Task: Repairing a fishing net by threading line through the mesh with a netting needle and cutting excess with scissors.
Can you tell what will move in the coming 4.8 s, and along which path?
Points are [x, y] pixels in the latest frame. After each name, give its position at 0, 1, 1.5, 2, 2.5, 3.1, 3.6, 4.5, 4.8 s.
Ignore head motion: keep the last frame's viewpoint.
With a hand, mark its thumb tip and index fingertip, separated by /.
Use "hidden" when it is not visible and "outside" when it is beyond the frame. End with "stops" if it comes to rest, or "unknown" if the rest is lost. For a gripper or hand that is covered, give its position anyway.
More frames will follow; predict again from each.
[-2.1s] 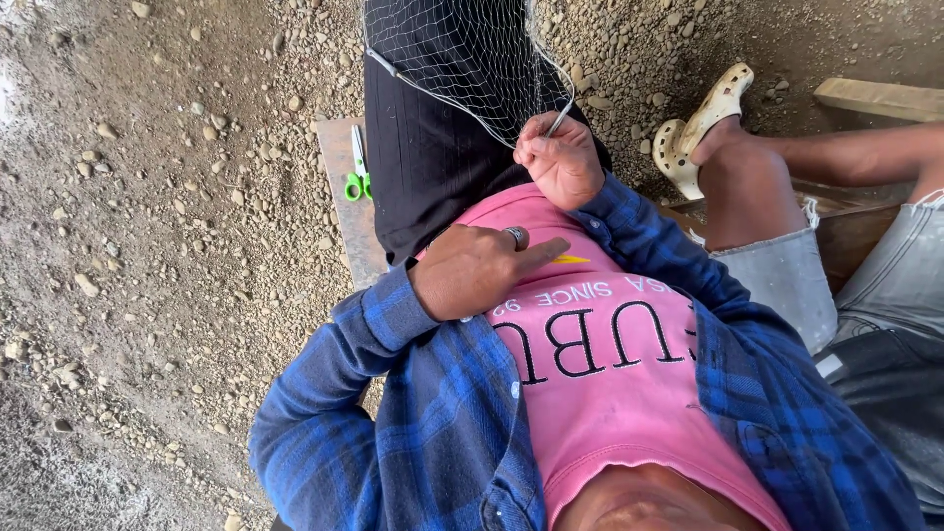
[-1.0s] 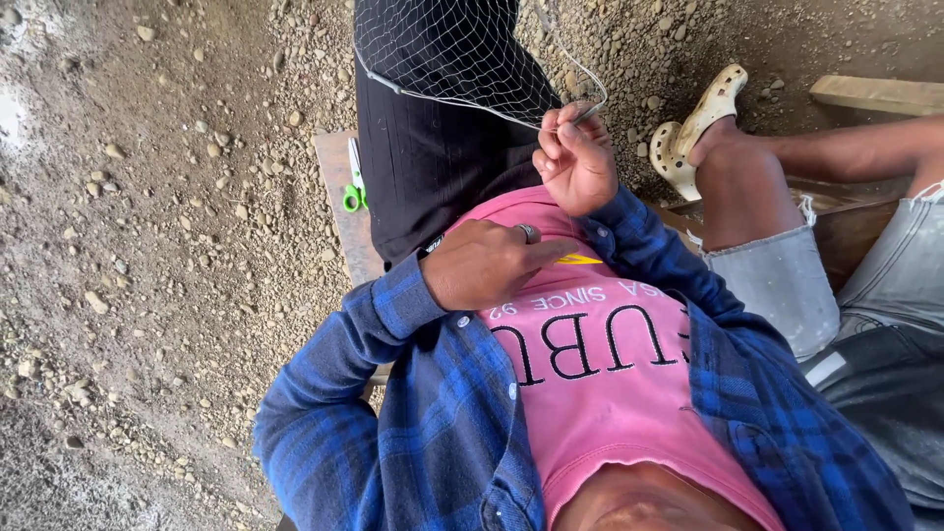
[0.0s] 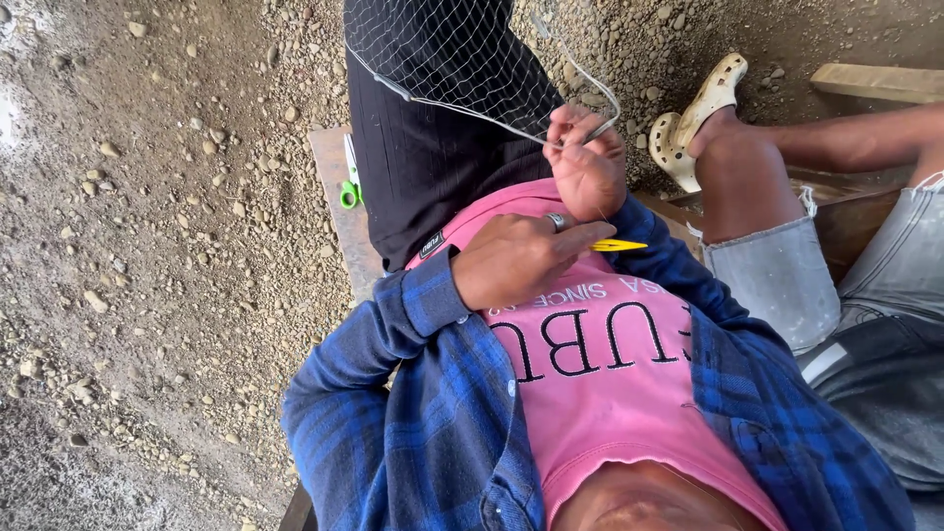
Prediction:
yellow netting needle: [611, 245] [641, 233] [536, 164] [526, 159] [526, 161] [527, 166] [344, 130] [150, 69] [147, 60]
left hand: [579, 258]/[606, 233] [615, 246]/[645, 211] [502, 184]/[523, 162] [496, 172]/[517, 154] [498, 175]/[520, 155] [546, 171]/[559, 153] [323, 125]/[339, 118] [107, 92]/[10, 52] [126, 78]/[39, 12]
right hand: [566, 147]/[571, 144] [547, 162]/[548, 144] [568, 128]/[561, 130] [571, 128]/[563, 133] [570, 133]/[562, 137] [548, 141]/[543, 143] [554, 147]/[550, 142] [526, 165]/[529, 156] [528, 160]/[532, 153]

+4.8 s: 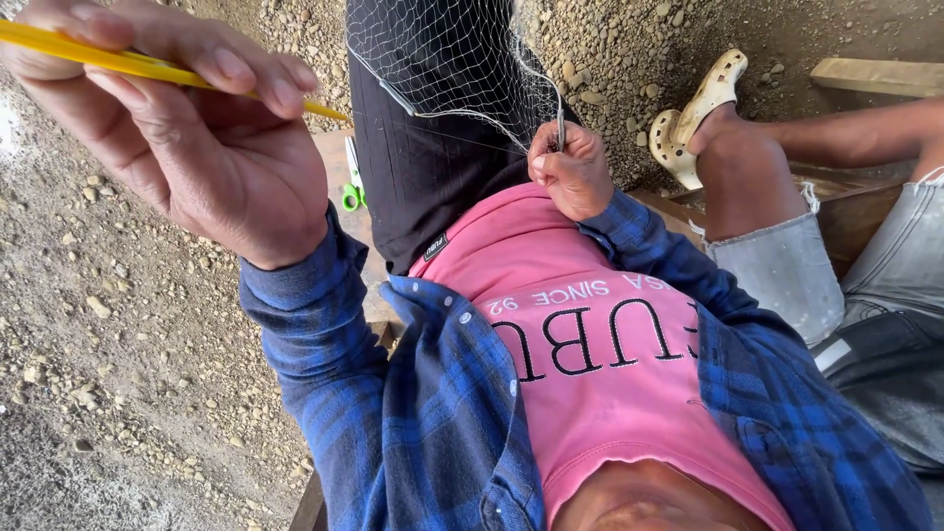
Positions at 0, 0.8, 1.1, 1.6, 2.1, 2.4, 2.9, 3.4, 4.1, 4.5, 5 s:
white mesh fishing net: [460, 62] [458, 39] [435, 30] [402, 25] stops
yellow netting needle: [155, 69] [357, 149] [307, 144] [483, 161] [680, 105] [624, 144] [533, 138] [545, 118] [545, 105] [547, 108] [546, 114]
green-handled scissors: [352, 178] [352, 178] [352, 178] [352, 178] [352, 178] [345, 167] [361, 174] [293, 157] [410, 134] stops
left hand: [134, 88]/[46, 23] [377, 153]/[362, 143] [351, 167]/[329, 121] [521, 197]/[528, 165] [361, 197]/[345, 181] [359, 187]/[351, 181] [367, 203]/[364, 185] [324, 181]/[313, 152] [432, 191]/[441, 151] stops
right hand: [534, 161]/[538, 155] [542, 105]/[529, 104] [487, 100]/[483, 101] [482, 199]/[467, 153] [656, 115]/[647, 103] [624, 115]/[621, 89] [556, 144]/[531, 112] [537, 118]/[527, 115] [540, 108]/[528, 112] [542, 113]/[529, 120] [540, 120]/[528, 124]

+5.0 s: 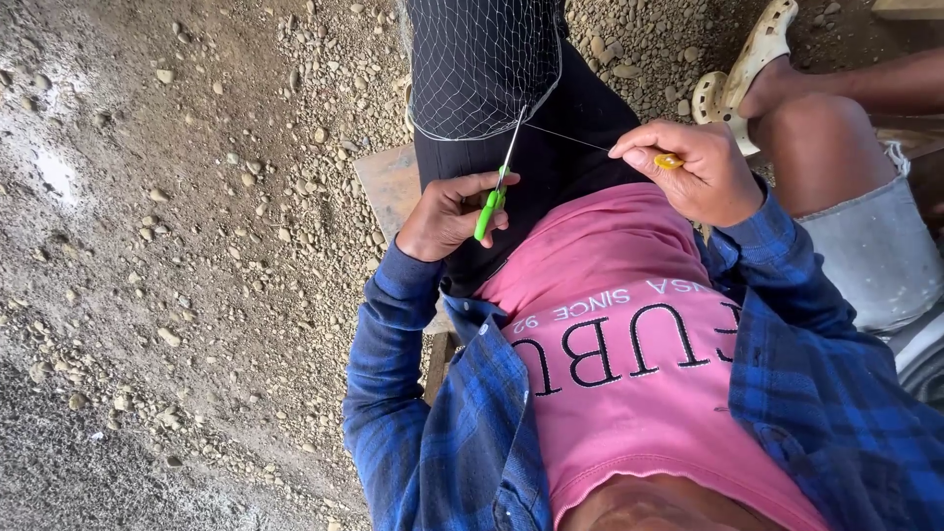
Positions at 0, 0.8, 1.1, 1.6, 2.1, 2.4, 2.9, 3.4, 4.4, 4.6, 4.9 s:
white mesh fishing net: [484, 71] [484, 71] [484, 71] [465, 75] [465, 72] [464, 62] [461, 57] [459, 58] [460, 62] [463, 68] [465, 76]
yellow netting needle: [668, 161] [509, 244] stops
green-handled scissors: [501, 178] [413, 186] [406, 191] [425, 186] [410, 182] [419, 179] [447, 182] [451, 192] [420, 188] [383, 189] [408, 193]
left hand: [511, 219]/[515, 174] [439, 216]/[434, 171] [443, 212]/[432, 165] [467, 217]/[455, 170] [457, 201]/[438, 156] [464, 200]/[446, 154] [455, 208]/[449, 167] [462, 209]/[444, 179] [424, 209]/[408, 182] [393, 209]/[385, 197] [424, 220]/[405, 210]
right hand: [629, 145]/[615, 150] [546, 243]/[521, 217] [530, 214]/[519, 202] [477, 123]/[478, 115] [495, 131]/[487, 125] [502, 105]/[480, 108] [502, 118]/[491, 126] [492, 125]/[481, 130] [493, 134]/[488, 131] [516, 126]/[513, 131] [533, 150]/[525, 152]

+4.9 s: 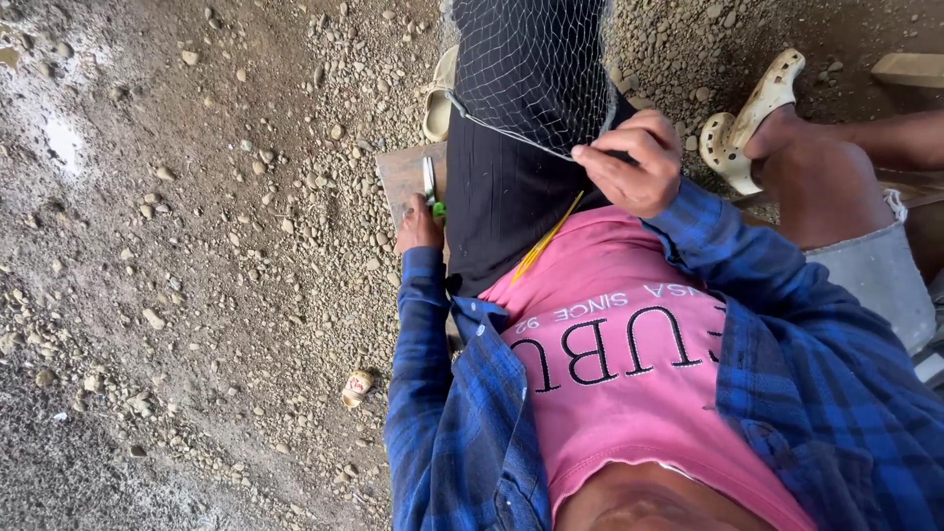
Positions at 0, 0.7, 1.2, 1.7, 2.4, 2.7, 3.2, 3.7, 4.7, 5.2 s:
white mesh fishing net: [531, 71] [578, 66] [527, 63] [535, 80] [545, 83] [536, 82] [514, 91] [520, 85] [580, 66] [530, 61]
left hand: [441, 220]/[424, 209] [507, 114]/[549, 95] [367, 160]/[375, 150] [392, 159]/[400, 152] [415, 164]/[407, 159] [425, 171]/[409, 170] [443, 174]/[424, 165] [461, 181]/[445, 168] [413, 154]/[430, 152] [354, 155]/[355, 149]
right hand: [581, 150]/[573, 151] [699, 187]/[694, 180] [666, 119]/[665, 122] [702, 91]/[701, 88] [756, 49]/[761, 44] [776, 28]/[779, 28] [733, 48]/[739, 28] [797, 475]/[779, 477] [802, 81]/[795, 36] [758, 48]/[736, 22]

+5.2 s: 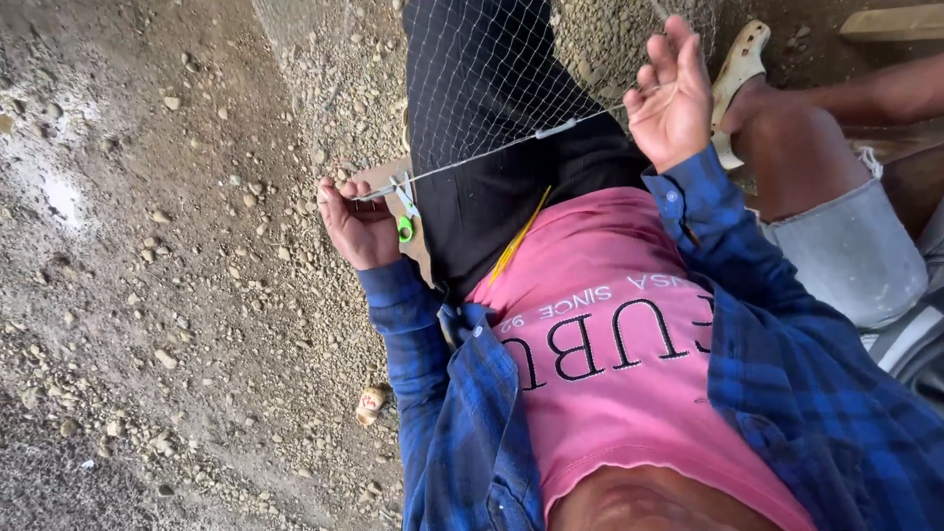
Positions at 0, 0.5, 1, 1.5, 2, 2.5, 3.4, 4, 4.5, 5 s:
white mesh fishing net: [479, 81] [477, 81] [482, 86] [475, 73] [463, 72] [448, 63] [463, 52] [447, 48] [458, 38] outside
left hand: [325, 189]/[326, 184] [323, 200]/[323, 193] [327, 202]/[328, 197] [275, 200]/[292, 208] [263, 195]/[270, 208] [278, 210]/[275, 208] [275, 216]/[283, 236] [219, 174]/[232, 188] [289, 117]/[290, 119] [313, 95]/[296, 76]
right hand: [693, 43]/[670, 21] [733, 28]/[722, 5] [772, 10]/outside [726, 37]/[720, 28] [714, 46]/[707, 37] [731, 29]/[728, 21] [831, 17]/[865, 13] [730, 54]/[647, 44] outside outside

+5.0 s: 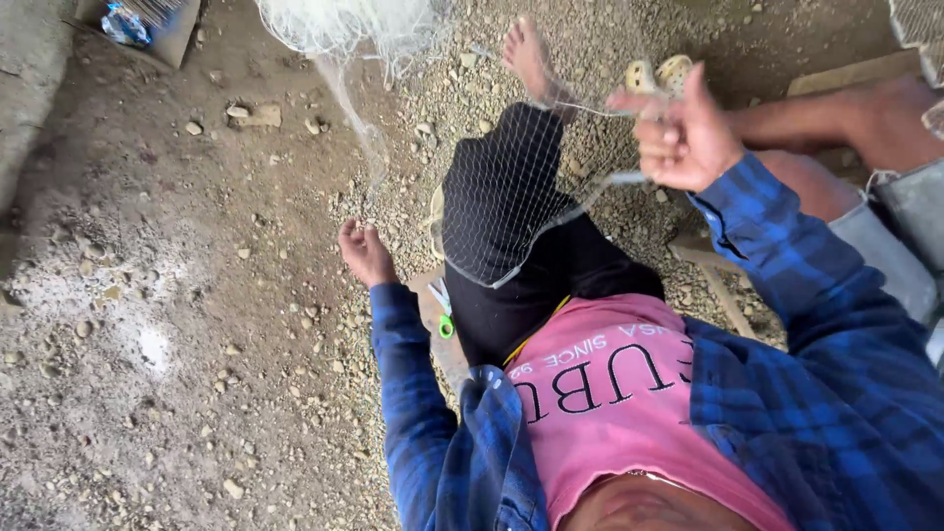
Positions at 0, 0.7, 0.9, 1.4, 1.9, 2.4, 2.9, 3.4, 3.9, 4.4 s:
white mesh fishing net: [494, 148] [503, 152] [492, 160] [493, 152] [495, 170] [492, 171] [496, 169] [497, 133] [501, 127] [505, 131]
green-handled scissors: [445, 311] [445, 311] [445, 311] [445, 311] [445, 311] [445, 311] [445, 311] [441, 296] [440, 294] [400, 288]
left hand: [369, 230]/[356, 220] [529, 268]/[537, 254] [522, 275]/[532, 259] [530, 272]/[538, 252] [534, 339]/[520, 348] [527, 357]/[521, 360] [484, 336]/[489, 336] [449, 328]/[442, 304] [473, 314]/[462, 300] [416, 294]/[406, 286]
right hand: [703, 70]/[616, 106] [703, 38]/[668, 36] [665, 44]/[683, 79] [629, 46]/[601, 36] [623, 45]/[591, 50] [597, 59]/[601, 48] [608, 62]/[607, 60] [614, 48]/[610, 51] [617, 55]/[611, 53] [613, 78]/[603, 76]

